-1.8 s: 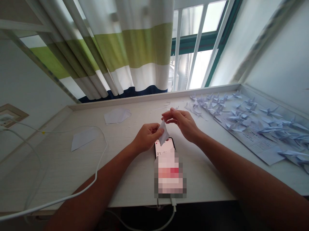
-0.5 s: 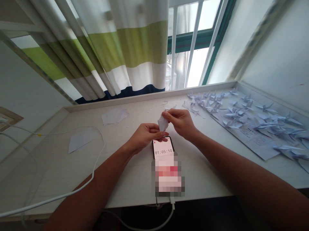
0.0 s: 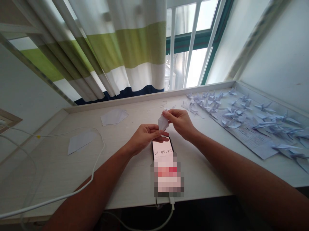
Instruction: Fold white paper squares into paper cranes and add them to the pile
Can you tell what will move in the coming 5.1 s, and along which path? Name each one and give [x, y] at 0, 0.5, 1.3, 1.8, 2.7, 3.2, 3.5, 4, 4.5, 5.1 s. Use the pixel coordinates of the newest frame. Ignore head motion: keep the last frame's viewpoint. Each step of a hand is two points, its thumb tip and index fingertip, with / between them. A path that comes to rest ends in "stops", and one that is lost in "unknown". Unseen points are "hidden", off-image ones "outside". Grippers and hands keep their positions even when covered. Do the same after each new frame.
partly folded white paper crane: [163, 123] [161, 120] [154, 116] [153, 121] [155, 124] [154, 120] [155, 119] [156, 120] [158, 123] [154, 120]
left hand: [167, 130]/[167, 130] [165, 127]/[162, 125] [156, 116]/[159, 116] [158, 118]/[161, 119] [158, 118]/[162, 118] [151, 114]/[158, 118] [154, 116]/[159, 119] [154, 115]/[159, 118] [159, 122]/[162, 121] [154, 122]/[158, 122]
right hand: [162, 111]/[162, 119] [161, 112]/[162, 121] [159, 116]/[157, 111] [157, 121]/[154, 121] [155, 119]/[157, 116] [159, 121]/[152, 121] [157, 118]/[158, 116] [156, 119]/[156, 115] [160, 115]/[161, 114] [160, 126]/[156, 128]

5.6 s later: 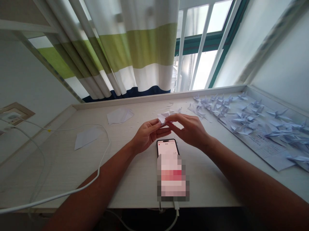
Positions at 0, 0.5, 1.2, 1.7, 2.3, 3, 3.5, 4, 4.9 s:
partly folded white paper crane: [163, 119] [160, 121] [163, 124] [167, 123] [163, 126] [160, 127] [160, 127] [160, 130] [157, 129]
left hand: [163, 122]/[169, 122] [168, 123]/[167, 122] [170, 124]/[171, 128] [171, 125]/[172, 130] [166, 128]/[167, 130] [165, 130]/[166, 132] [162, 130]/[161, 133] [158, 127]/[160, 129] [153, 126]/[157, 127]
right hand: [167, 123]/[165, 122] [163, 126]/[160, 123] [165, 122]/[164, 123] [166, 122]/[164, 120] [166, 124]/[163, 121] [163, 127]/[160, 120] [161, 127]/[159, 122] [160, 126]/[160, 122] [160, 125]/[158, 125]

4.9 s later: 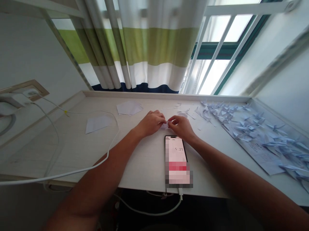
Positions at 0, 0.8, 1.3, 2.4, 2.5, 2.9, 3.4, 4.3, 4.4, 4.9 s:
partly folded white paper crane: [166, 125] [167, 127] [169, 127] [168, 128] [168, 128] [169, 127] [170, 127] [171, 117] [172, 120] [173, 121]
left hand: [163, 122]/[166, 124] [161, 128]/[169, 128] [166, 128]/[166, 130] [167, 127]/[168, 126] [167, 126]/[167, 127] [167, 126]/[166, 128] [167, 126]/[167, 128] [176, 121]/[173, 117] [177, 118]/[176, 120] [178, 118]/[176, 122]
right hand: [169, 122]/[167, 122] [171, 129]/[168, 129] [173, 128]/[171, 129] [172, 125]/[170, 126] [173, 125]/[170, 126] [175, 123]/[173, 124] [172, 123]/[173, 127] [172, 118]/[174, 115] [173, 117]/[173, 114] [173, 117]/[172, 118]

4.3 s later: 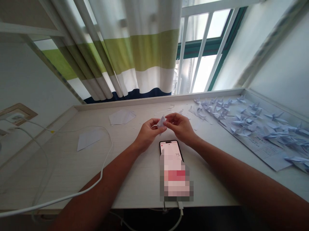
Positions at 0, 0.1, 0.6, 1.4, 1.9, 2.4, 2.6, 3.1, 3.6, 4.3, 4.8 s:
partly folded white paper crane: [162, 122] [163, 125] [164, 126] [164, 129] [163, 126] [163, 125] [163, 122] [164, 132] [163, 133] [164, 125] [163, 121]
left hand: [168, 126]/[164, 122] [167, 123]/[168, 124] [168, 123]/[168, 126] [173, 131]/[169, 129] [172, 128]/[170, 126] [171, 128]/[169, 124] [168, 127]/[165, 118] [162, 129]/[160, 132] [161, 130]/[159, 132] [164, 120]/[158, 122] [165, 121]/[161, 117]
right hand: [163, 122]/[165, 119] [164, 122]/[165, 118] [163, 122]/[163, 122] [167, 123]/[161, 122] [167, 122]/[163, 123] [165, 128]/[160, 127] [165, 126]/[163, 125] [164, 127]/[165, 129] [163, 128]/[166, 130] [167, 120]/[166, 121] [166, 121]/[166, 111]

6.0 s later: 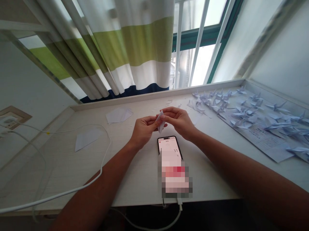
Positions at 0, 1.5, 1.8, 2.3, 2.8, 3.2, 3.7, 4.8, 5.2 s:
partly folded white paper crane: [161, 121] [156, 119] [154, 117] [156, 116] [155, 116] [159, 119] [159, 124] [158, 127] [158, 128]
left hand: [165, 119]/[164, 118] [160, 116]/[158, 119] [158, 114]/[157, 116] [160, 116]/[156, 118] [158, 114]/[155, 116] [162, 118]/[160, 119] [159, 127]/[160, 124] [158, 127]/[160, 130] [157, 126]/[158, 130]
right hand: [160, 117]/[160, 112] [154, 126]/[157, 133] [154, 125]/[157, 133] [152, 126]/[156, 133] [156, 133]/[157, 135] [164, 119]/[158, 113] [164, 125]/[161, 128] [160, 125]/[160, 129] [160, 127]/[160, 129]

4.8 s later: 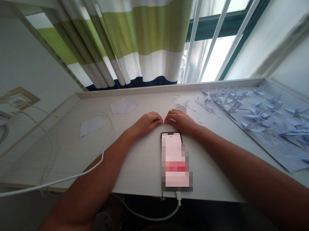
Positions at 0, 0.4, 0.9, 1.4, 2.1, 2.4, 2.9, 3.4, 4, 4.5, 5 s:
left hand: [163, 122]/[164, 125] [162, 121]/[162, 125] [162, 122]/[162, 125] [161, 122]/[161, 121] [161, 121]/[163, 122] [161, 121]/[163, 120] [161, 119]/[158, 119] [162, 121]/[163, 121] [163, 123]/[167, 123] [159, 124]/[166, 125] [162, 125]/[164, 126]
right hand: [165, 120]/[165, 123] [165, 121]/[165, 124] [165, 121]/[165, 124] [166, 120]/[165, 122] [168, 120]/[168, 122] [168, 120]/[169, 121] [169, 122]/[164, 117] [171, 123]/[166, 124] [172, 126]/[168, 127] [171, 128]/[165, 128] [169, 129]/[165, 128]

